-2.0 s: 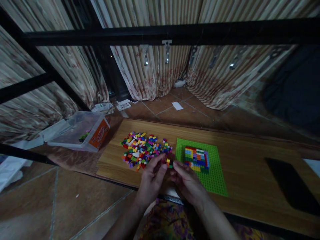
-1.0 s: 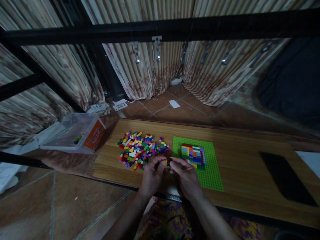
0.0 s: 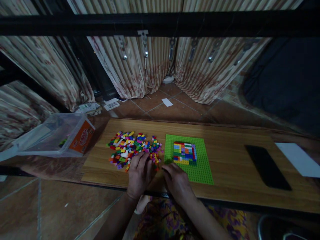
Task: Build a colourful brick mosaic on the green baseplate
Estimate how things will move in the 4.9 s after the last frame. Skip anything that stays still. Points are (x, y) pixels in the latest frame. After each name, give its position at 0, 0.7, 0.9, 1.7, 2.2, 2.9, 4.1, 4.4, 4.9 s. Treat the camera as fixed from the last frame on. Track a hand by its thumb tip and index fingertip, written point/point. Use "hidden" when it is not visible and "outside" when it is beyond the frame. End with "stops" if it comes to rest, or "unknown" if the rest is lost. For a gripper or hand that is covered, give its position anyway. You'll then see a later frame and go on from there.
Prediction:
left hand: (151, 163)/(150, 154) (159, 161)/(159, 152) (157, 160)/(158, 151) (154, 158)/(157, 152) (154, 158)/(156, 152) (155, 158)/(157, 151) (150, 155)/(153, 151) stops
right hand: (166, 172)/(159, 168) (187, 161)/(185, 158) (183, 158)/(183, 158) (186, 158)/(185, 159) (186, 157)/(185, 159) (186, 158)/(184, 159) (161, 165)/(157, 165) (171, 164)/(168, 163) (192, 163)/(192, 160)

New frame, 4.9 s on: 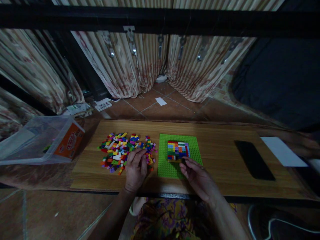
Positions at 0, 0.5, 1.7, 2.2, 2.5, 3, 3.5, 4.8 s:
left hand: (144, 157)/(147, 151) (144, 157)/(147, 151) (145, 157)/(147, 151) (145, 157)/(147, 152) (143, 156)/(147, 151) (139, 157)/(143, 152) (138, 156)/(142, 152) (156, 164)/(161, 161)
right hand: (186, 162)/(185, 158) (182, 162)/(180, 158) (181, 162)/(180, 160) (183, 162)/(181, 157) (179, 164)/(178, 158) (179, 165)/(178, 157) (150, 172)/(152, 170) (160, 162)/(159, 162)

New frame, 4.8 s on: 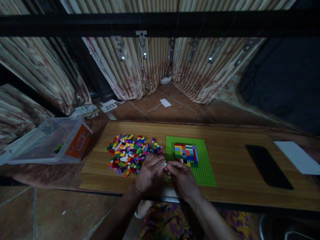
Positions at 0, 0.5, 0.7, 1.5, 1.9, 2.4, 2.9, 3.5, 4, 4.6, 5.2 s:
small orange-yellow brick: hidden hidden hidden hidden hidden hidden hidden (159, 162) (190, 172) (192, 161) (189, 160)
left hand: (164, 167)/(169, 165) (162, 167)/(167, 166) (162, 167)/(165, 168) (161, 167)/(161, 173) (159, 169)/(164, 167) (154, 162)/(158, 165) (147, 159)/(153, 161) (148, 158)/(154, 160) stops
right hand: (168, 165)/(167, 166) (174, 171)/(172, 165) (188, 178)/(185, 173) (192, 161)/(190, 159) (190, 160)/(190, 159) (191, 160)/(190, 158) (163, 169)/(159, 166) (160, 165)/(156, 162) (192, 174)/(188, 170) (193, 162)/(192, 162) (193, 163)/(189, 162)

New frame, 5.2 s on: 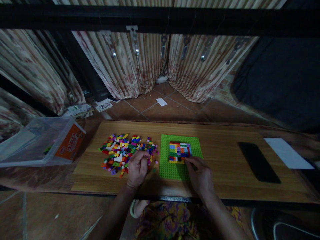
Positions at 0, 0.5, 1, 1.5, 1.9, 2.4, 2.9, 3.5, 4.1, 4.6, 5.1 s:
left hand: (144, 157)/(150, 159) (144, 158)/(149, 160) (133, 150)/(136, 149) (110, 159)/(113, 159) (106, 169)/(108, 164) (113, 166)/(113, 157) (113, 170)/(114, 158) (109, 172)/(110, 159) (110, 169)/(111, 158) (112, 166)/(112, 158) (113, 165)/(112, 158)
right hand: (188, 161)/(184, 160) (192, 164)/(187, 160) (192, 166)/(188, 161) (189, 169)/(186, 162) (164, 175)/(160, 172) (140, 161)/(136, 161) (148, 160)/(142, 158) (145, 162)/(140, 159) (139, 159)/(137, 157) (191, 177)/(188, 168) (186, 177)/(183, 171)

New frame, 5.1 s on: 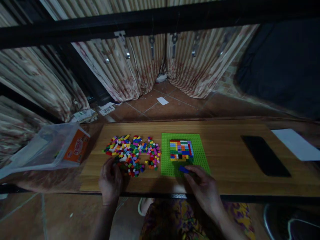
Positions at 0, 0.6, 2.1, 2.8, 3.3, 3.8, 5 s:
long blue brick: (183, 169) (148, 175) stops
small pink brick: hidden hidden (148, 166) (155, 159) (155, 162) (156, 164) hidden
left hand: (115, 166)/(115, 159) (116, 167)/(115, 160) (145, 163)/(148, 166) (137, 159)/(141, 156) (132, 155)/(133, 154) (131, 156)/(133, 155) (171, 179)/(178, 178)
right hand: (186, 174)/(183, 168) (155, 171)/(152, 169) (148, 166)/(148, 163) (157, 161)/(152, 157) (159, 165)/(154, 163) (159, 167)/(155, 165) (182, 182)/(180, 178)

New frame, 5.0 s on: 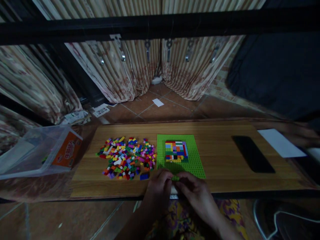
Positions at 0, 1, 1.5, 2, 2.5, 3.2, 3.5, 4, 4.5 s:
lime green brick: (175, 178) (184, 157) (186, 157) (184, 156) (184, 161) stops
left hand: (167, 180)/(174, 179) (177, 170)/(181, 157) (178, 169)/(184, 156) (180, 167)/(183, 157) (170, 181)/(176, 162) (121, 195)/(125, 185) (132, 190)/(135, 182) (132, 186)/(135, 180) (132, 183)/(135, 177)
right hand: (178, 183)/(176, 179) (190, 159)/(186, 154) (189, 157)/(188, 153) (186, 153)/(185, 153) (199, 152)/(195, 152) (151, 176)/(148, 176) (147, 167)/(144, 168) (140, 161)/(141, 162) (140, 162)/(139, 164)

